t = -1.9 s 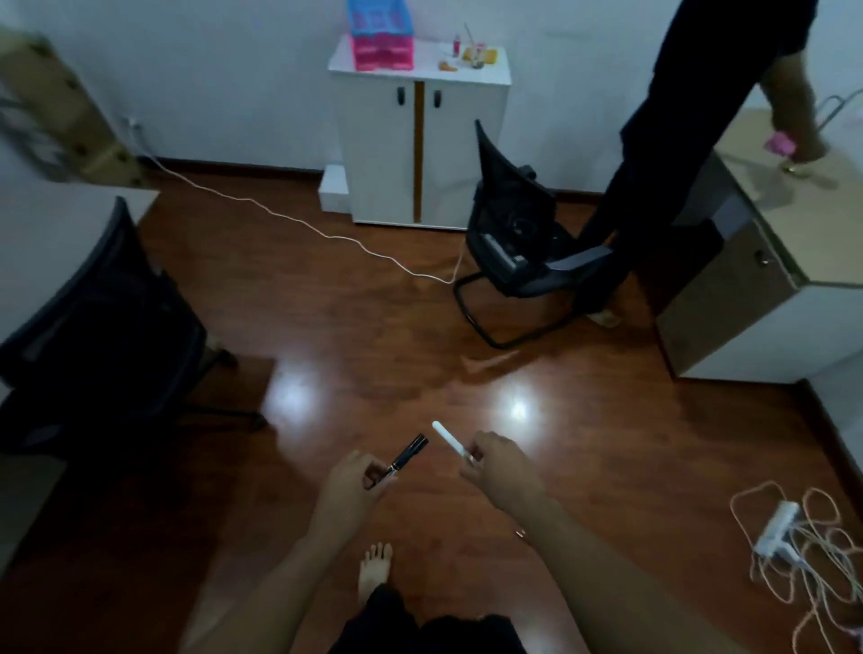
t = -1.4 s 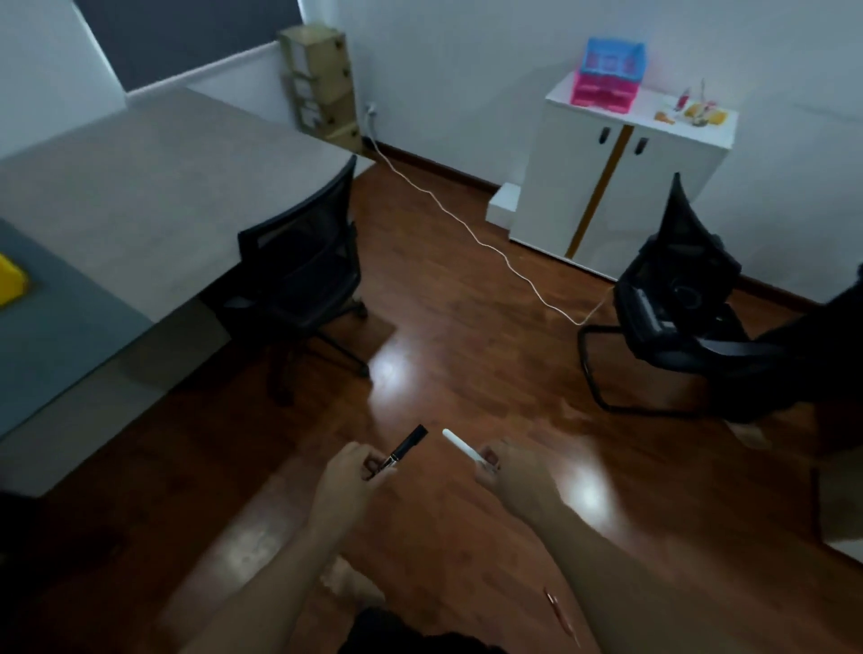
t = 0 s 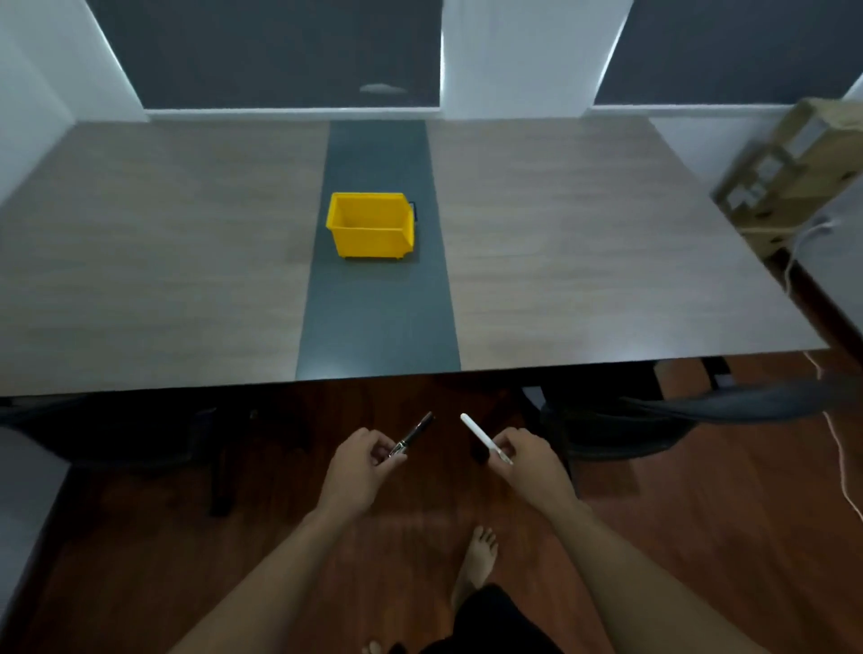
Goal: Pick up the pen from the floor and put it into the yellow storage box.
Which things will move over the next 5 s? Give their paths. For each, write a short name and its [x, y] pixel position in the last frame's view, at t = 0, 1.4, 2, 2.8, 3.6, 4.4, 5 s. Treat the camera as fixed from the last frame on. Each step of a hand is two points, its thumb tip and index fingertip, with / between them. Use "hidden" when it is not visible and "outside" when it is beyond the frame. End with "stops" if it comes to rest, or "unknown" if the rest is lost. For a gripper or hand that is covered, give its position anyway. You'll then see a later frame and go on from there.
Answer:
black marker pen: [409, 437] [347, 184] [352, 187] [346, 175] [350, 194] hidden hidden
thick white pen: [484, 437] [405, 209] [368, 216] [372, 212] hidden hidden hidden
left hand: [406, 456]/[397, 454] [342, 208]/[343, 207] [351, 209]/[354, 208] [350, 204]/[352, 201] [408, 290]/[412, 281] [613, 610]/[631, 608] outside
right hand: [493, 457]/[496, 455] [411, 218]/[412, 217] [376, 215]/[376, 214] [377, 215]/[378, 215] [436, 323]/[442, 321] outside outside

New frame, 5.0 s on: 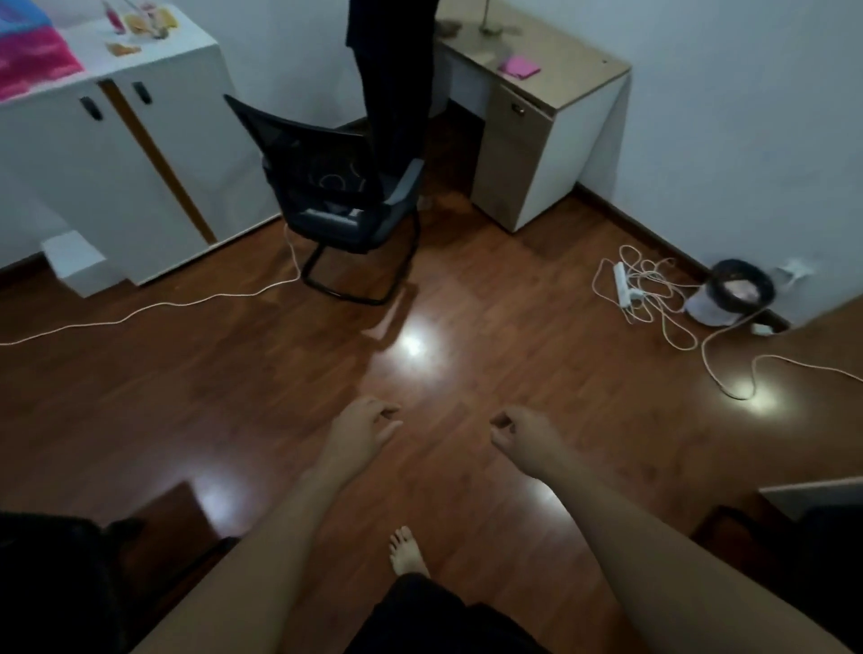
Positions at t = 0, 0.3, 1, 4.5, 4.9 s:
red pen: [520, 416] [520, 416] [520, 416] [462, 426] [432, 520]
thin grey pen with white tip: hidden hidden hidden [546, 372] [500, 440]
left hand: [399, 428]/[396, 417] [457, 376]/[455, 368] [560, 329]/[556, 326] [522, 425]/[516, 419] [506, 544]/[493, 536]
right hand: [493, 434]/[495, 430] [551, 401]/[550, 396] [645, 334]/[642, 334] [562, 374]/[566, 373] [518, 432]/[516, 430]

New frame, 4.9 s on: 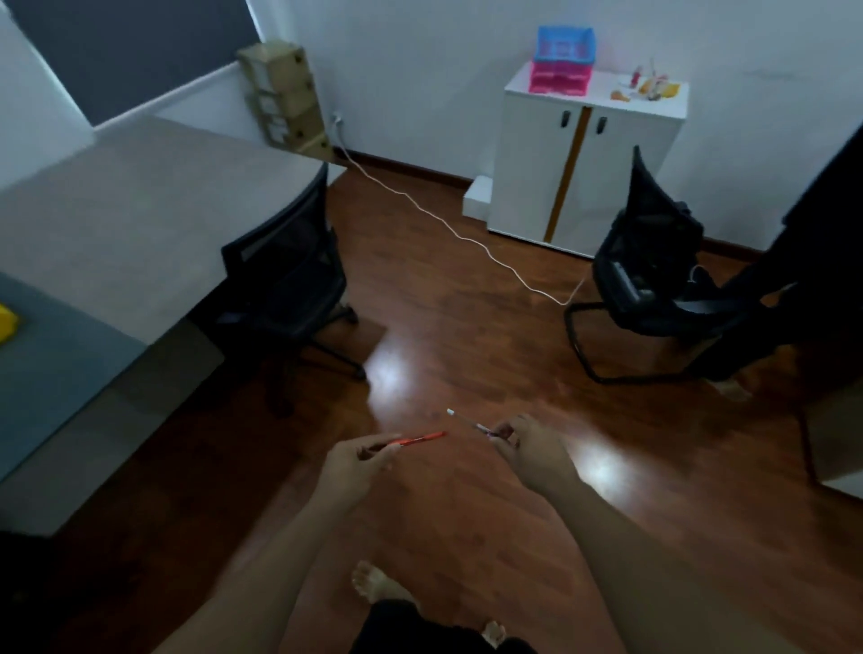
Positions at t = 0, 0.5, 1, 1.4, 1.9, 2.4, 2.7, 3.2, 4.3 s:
red pen: [409, 441] [269, 408] [147, 395] [87, 379] [24, 343] outside outside outside outside
thin grey pen with white tip: [477, 426] [336, 382] [223, 361] [156, 338] [77, 305] outside outside outside outside
left hand: [398, 447]/[401, 438] [259, 425]/[260, 412] [135, 413]/[135, 398] [74, 392]/[72, 383] [15, 356]/[17, 356] outside outside outside outside
right hand: [492, 440]/[494, 439] [355, 391]/[357, 388] [244, 364]/[243, 362] [176, 336]/[177, 334] [97, 304]/[96, 301] [8, 312]/[10, 311] outside outside outside

